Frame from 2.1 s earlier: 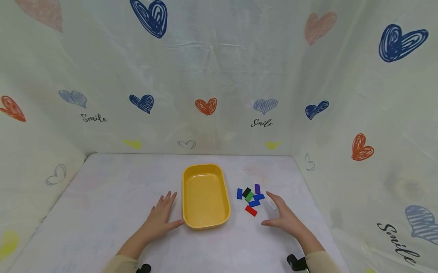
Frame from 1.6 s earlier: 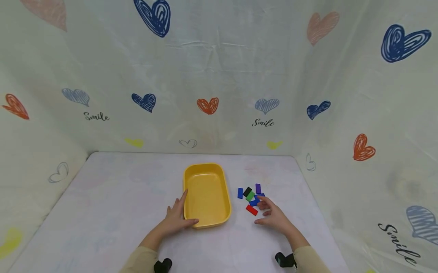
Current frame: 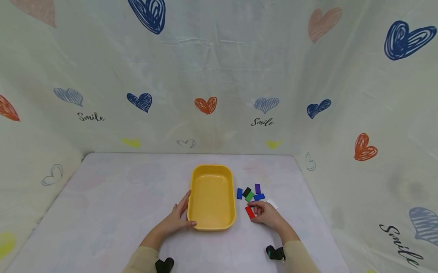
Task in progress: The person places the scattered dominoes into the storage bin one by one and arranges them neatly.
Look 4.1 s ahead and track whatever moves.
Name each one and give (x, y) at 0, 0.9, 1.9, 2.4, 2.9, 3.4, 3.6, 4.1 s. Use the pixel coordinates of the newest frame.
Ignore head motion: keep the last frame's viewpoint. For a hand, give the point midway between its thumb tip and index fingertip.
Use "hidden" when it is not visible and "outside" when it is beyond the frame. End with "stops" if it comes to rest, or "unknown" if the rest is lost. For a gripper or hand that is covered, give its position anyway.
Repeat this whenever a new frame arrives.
red domino: (250, 212) (250, 201) (220, 183) (209, 175) (204, 175) (204, 177) stops
right hand: (247, 215) (247, 203) (217, 184) (206, 177) (201, 177) (201, 178) stops

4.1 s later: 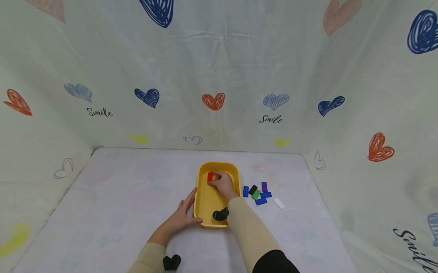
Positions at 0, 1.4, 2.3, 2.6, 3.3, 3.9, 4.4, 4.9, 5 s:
right hand: (206, 179) (206, 179) (212, 171) (222, 172) (254, 187) (262, 199) (260, 202) stops

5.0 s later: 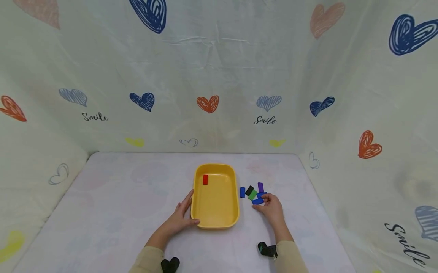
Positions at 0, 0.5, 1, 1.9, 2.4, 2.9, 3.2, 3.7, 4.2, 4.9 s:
blue domino: (257, 202) (258, 202) (257, 202) (248, 195) (234, 184) (220, 179) (217, 176) (211, 177) stops
right hand: (256, 204) (256, 204) (256, 203) (246, 195) (231, 185) (218, 180) (214, 178) (207, 179) (205, 177) (207, 180)

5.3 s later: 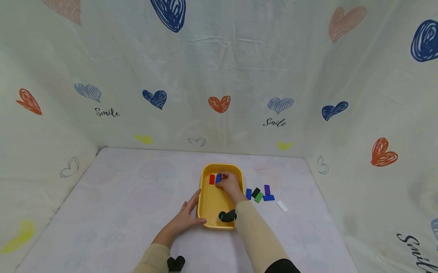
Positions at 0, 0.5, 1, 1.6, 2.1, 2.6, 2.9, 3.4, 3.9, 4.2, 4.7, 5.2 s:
right hand: (214, 181) (214, 181) (214, 180) (214, 180) (214, 181) (213, 181) (213, 180) (215, 177) (220, 174) (232, 177) (251, 195) (266, 201)

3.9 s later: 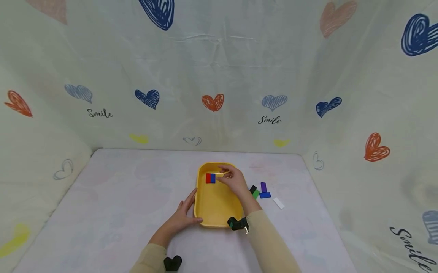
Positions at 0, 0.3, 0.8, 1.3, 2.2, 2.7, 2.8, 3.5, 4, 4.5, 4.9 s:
blue domino: (266, 195) (266, 195) (266, 195) (266, 195) (265, 195) (266, 194) (267, 194) (260, 191) (246, 182) (231, 178) (221, 174)
right hand: (216, 173) (228, 176) (247, 193) (262, 199) (265, 197) (265, 196) (266, 195) (258, 192) (243, 182) (228, 178) (218, 176)

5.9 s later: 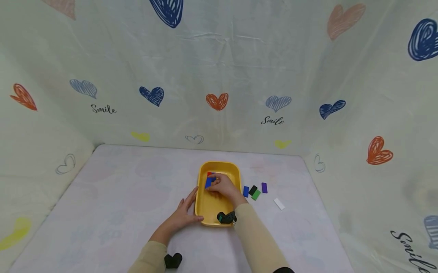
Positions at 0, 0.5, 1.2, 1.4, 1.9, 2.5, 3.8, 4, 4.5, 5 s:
right hand: (204, 185) (204, 189) (204, 191) (205, 193) (205, 192) (205, 191) (206, 190) (206, 190) (208, 185) (222, 177)

